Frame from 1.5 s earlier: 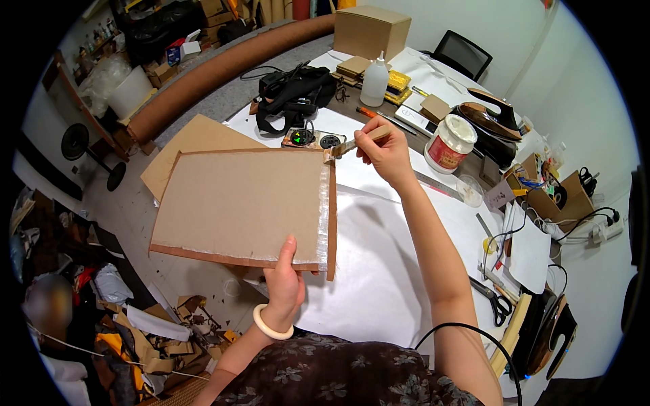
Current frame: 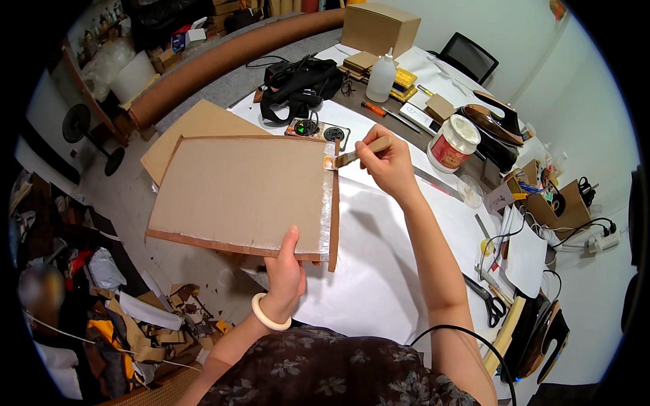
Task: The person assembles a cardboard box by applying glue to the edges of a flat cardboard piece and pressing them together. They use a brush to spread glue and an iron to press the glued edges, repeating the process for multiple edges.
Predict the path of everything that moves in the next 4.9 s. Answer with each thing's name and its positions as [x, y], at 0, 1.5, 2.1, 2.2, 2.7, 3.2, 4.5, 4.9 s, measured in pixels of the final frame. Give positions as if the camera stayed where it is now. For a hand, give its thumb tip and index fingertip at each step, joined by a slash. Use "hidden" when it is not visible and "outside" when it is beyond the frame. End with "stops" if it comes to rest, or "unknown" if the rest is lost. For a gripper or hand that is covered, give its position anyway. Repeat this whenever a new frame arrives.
cardboard panel with brown edging: [247, 195] [248, 195] [246, 197] [261, 194] [245, 183] [246, 178] [217, 194] [218, 184]
wooden-handled glue brush: [357, 153] [357, 250] [387, 248] [424, 232] [491, 129] [475, 120] [385, 203] [365, 252]
left hand: [293, 230]/[287, 215] [294, 225]/[296, 219] [296, 229]/[300, 223] [297, 236]/[298, 224] [182, 213]/[198, 185] [215, 173]/[215, 136] [276, 210]/[271, 196] [284, 229]/[275, 207]
right hand: [360, 143]/[367, 151] [358, 240]/[375, 249] [390, 238]/[402, 248] [443, 226]/[446, 236] [499, 114]/[500, 127] [478, 105]/[483, 110] [397, 189]/[400, 197] [368, 246]/[382, 250]

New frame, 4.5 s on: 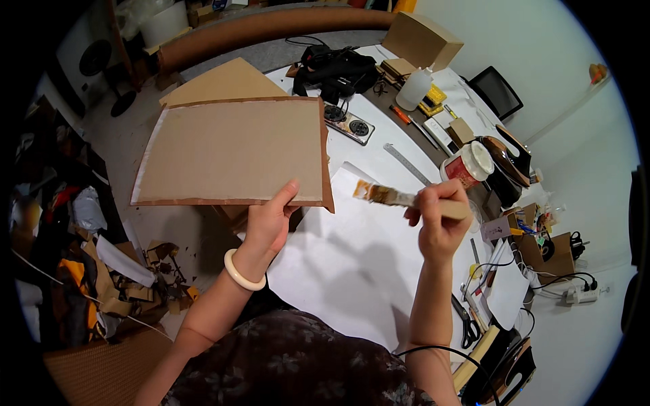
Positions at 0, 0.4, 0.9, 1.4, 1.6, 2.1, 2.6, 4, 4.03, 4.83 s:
cardboard panel with brown edging: [236, 151] [245, 139] [258, 142] [250, 135] [243, 130] [244, 129] [241, 128] [248, 167] stops
wooden-handled glue brush: [410, 201] [383, 243] [385, 252] [396, 250] [395, 243] [396, 238] [400, 238] [341, 241] [348, 241] [488, 156]
left hand: [292, 182]/[289, 168] [302, 202]/[298, 178] [307, 206]/[302, 182] [308, 204]/[305, 183] [308, 204]/[309, 190] [311, 204]/[313, 193] [309, 206]/[311, 197] [276, 211]/[273, 192] [276, 211]/[273, 192] [264, 212]/[258, 191]
right hand: [425, 190]/[425, 199] [387, 237]/[400, 244] [386, 248]/[403, 257] [414, 236]/[420, 251] [412, 222]/[416, 242] [415, 216]/[419, 240] [423, 218]/[419, 245] [350, 231]/[365, 247] [355, 228]/[370, 244] [490, 134]/[486, 154]

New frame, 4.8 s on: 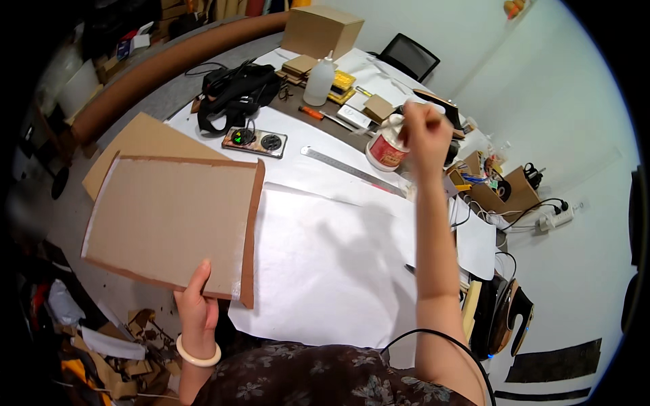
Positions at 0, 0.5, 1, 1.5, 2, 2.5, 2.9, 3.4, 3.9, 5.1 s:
cardboard panel with brown edging: [173, 223] [180, 221] [187, 222] [183, 228] [181, 224] [182, 221] [183, 220] [183, 226] [182, 226] [179, 221]
wooden-handled glue brush: [406, 130] [417, 119] [414, 113] [304, 234] [394, 150] [415, 119] [418, 118] [303, 235] [286, 268] [313, 189]
left hand: [203, 263]/[191, 242] [206, 270]/[198, 247] [209, 269]/[202, 249] [211, 267]/[204, 247] [206, 270]/[197, 250] [201, 270]/[193, 249] [202, 270]/[195, 249] [208, 268]/[199, 247] [211, 267]/[203, 246] [211, 270]/[198, 248]
right hand: [402, 107]/[404, 128] [418, 104]/[421, 108] [417, 96]/[420, 110] [297, 223]/[313, 235] [382, 128]/[388, 148] [412, 110]/[417, 114] [420, 102]/[427, 108] [306, 222]/[319, 230] [282, 256]/[302, 267] [316, 171]/[329, 182]

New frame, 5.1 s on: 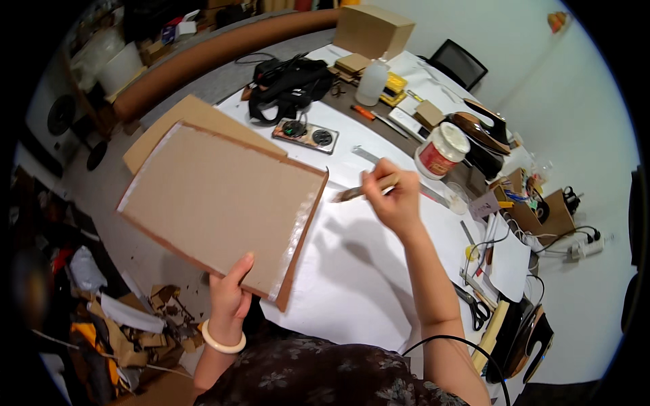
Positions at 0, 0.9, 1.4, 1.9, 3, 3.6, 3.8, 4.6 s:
wooden-handled glue brush: [365, 189] [461, 131] [464, 127] [462, 124] [353, 188] [351, 213] [342, 230] [359, 172]
left hand: [250, 256]/[239, 233] [236, 252]/[235, 233] [239, 248]/[230, 227] [242, 251]/[230, 229] [246, 250]/[235, 226] [247, 250]/[236, 227] stops
right hand: [369, 171]/[381, 183] [468, 114]/[469, 126] [462, 109]/[467, 114] [453, 109]/[463, 116] [349, 176]/[361, 191] [345, 198]/[358, 212] [334, 216]/[350, 231] [363, 161]/[369, 177]

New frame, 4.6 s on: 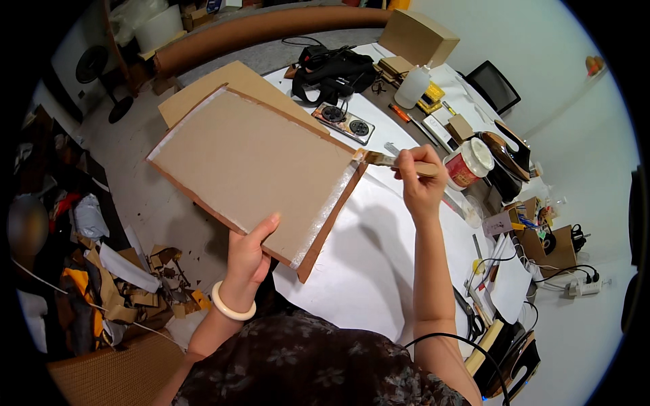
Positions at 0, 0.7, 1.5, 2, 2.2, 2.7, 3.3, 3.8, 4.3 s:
wooden-handled glue brush: [394, 162] [402, 156] [386, 143] [397, 146] [385, 154] [388, 188] [365, 217] [355, 260] [330, 276]
right hand: [400, 153]/[402, 170] [399, 141]/[402, 159] [386, 123]/[398, 140] [391, 131]/[402, 144] [386, 139]/[396, 154] [385, 170]/[393, 187] [368, 205]/[380, 221] [354, 244]/[372, 259] [336, 271]/[356, 282]

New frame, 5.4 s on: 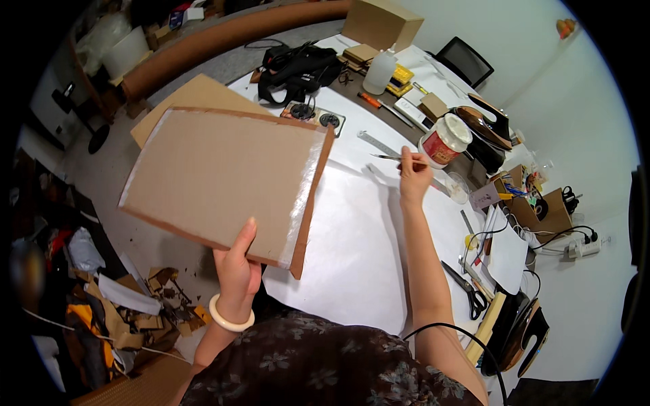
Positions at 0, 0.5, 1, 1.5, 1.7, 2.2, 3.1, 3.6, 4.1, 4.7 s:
cardboard panel with brown edging: [229, 183] [233, 156] [312, 125] [376, 106] [458, 125] [420, 79] [375, 69] [426, 67] [365, 36] [375, 51]
wooden-handled glue brush: [400, 158] [470, 189] [481, 213] [481, 213] [481, 213] hidden hidden hidden hidden hidden
black and copper cordless iron: [528, 336] [528, 336] [524, 335] [559, 300] [534, 253] [469, 262] [497, 246] [496, 239] [503, 231] [495, 240]
left hand: [248, 222]/[237, 202] [252, 225]/[245, 201] [329, 204]/[327, 173] [377, 189]/[380, 153] [427, 198]/[436, 154] [434, 206]/[440, 178] [424, 225]/[435, 214] [397, 219]/[408, 191] [399, 234]/[404, 232] [405, 236]/[415, 229]
right hand: [404, 149]/[402, 157] [458, 190]/[465, 189] [539, 328]/[551, 331] [568, 311]/[570, 313] [558, 262]/[544, 263] [514, 238]/[485, 225] [528, 289]/[515, 258] [524, 243]/[508, 207] [527, 235]/[502, 221] [530, 244]/[504, 233]

